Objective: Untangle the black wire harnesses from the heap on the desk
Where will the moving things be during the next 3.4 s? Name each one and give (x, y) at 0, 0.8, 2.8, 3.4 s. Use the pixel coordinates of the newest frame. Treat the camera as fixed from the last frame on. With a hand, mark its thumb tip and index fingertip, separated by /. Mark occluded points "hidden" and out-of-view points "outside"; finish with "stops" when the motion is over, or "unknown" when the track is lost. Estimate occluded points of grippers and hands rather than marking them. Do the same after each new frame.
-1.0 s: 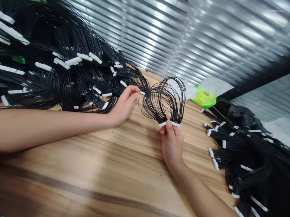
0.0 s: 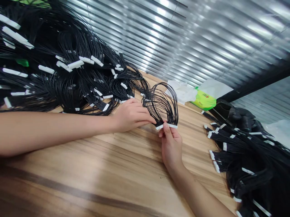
black wire harness with white connectors: (162, 107) (159, 107) (151, 110) (137, 118)
right hand: (165, 123)/(161, 124) (163, 123)/(159, 129) (163, 127)/(159, 127) (152, 133)/(146, 134)

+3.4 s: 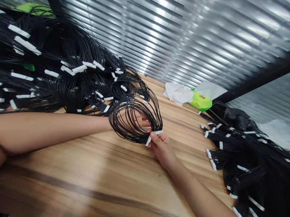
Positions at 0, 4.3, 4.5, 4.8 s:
black wire harness with white connectors: (137, 119) (144, 116) (162, 108) (164, 107)
right hand: (151, 132)/(145, 134) (156, 127)/(154, 130) (166, 123)/(166, 127) (168, 122)/(167, 127)

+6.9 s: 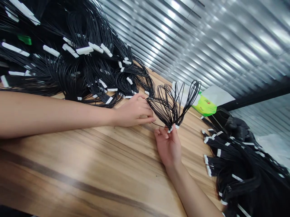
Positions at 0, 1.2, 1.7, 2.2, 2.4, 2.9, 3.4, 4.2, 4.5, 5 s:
black wire harness with white connectors: (173, 107) (149, 116) (140, 115) (137, 116) (138, 116) (161, 107) (166, 106) (168, 107) (167, 107) (166, 109)
right hand: (175, 123)/(170, 129) (162, 132)/(158, 132) (153, 132)/(147, 134) (151, 133)/(143, 135) (150, 132)/(143, 135) (166, 125)/(161, 126) (169, 125)/(164, 125) (170, 124)/(165, 125) (169, 124)/(164, 124) (168, 124)/(162, 125)

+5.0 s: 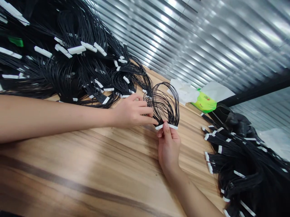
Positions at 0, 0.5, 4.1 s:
black wire harness with white connectors: (164, 107) (162, 107) (140, 117)
left hand: (151, 118)/(157, 121) (155, 122)/(150, 118) unknown
right hand: (166, 123)/(161, 124) (164, 123)/(159, 125) (159, 131)/(155, 132)

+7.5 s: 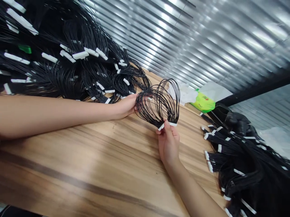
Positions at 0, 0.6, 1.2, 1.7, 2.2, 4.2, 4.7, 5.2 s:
black wire harness with white connectors: (159, 106) (162, 105) (165, 106) (163, 106) (163, 107) (134, 124) (134, 119) (154, 109)
left hand: (146, 97)/(145, 99) (141, 91)/(144, 87) (153, 120)/(158, 120) (152, 119)/(157, 121) (154, 119)/(152, 120) unknown
right hand: (166, 120)/(163, 123) (168, 121)/(164, 122) (168, 121)/(163, 123) (165, 121)/(160, 124) (164, 121)/(160, 125) (154, 131)/(148, 135) (150, 130)/(143, 132) (163, 123)/(159, 123)

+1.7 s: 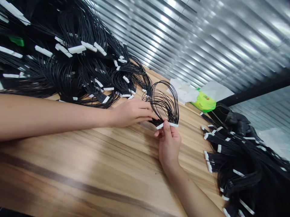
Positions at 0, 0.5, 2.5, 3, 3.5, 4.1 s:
black wire harness with white connectors: (164, 105) (163, 106) (133, 124) (133, 118) (154, 108) (164, 106)
right hand: (165, 121)/(160, 124) (164, 121)/(159, 125) (154, 131)/(148, 135) (149, 130)/(142, 132) (163, 123)/(159, 123) (169, 121)/(166, 121)

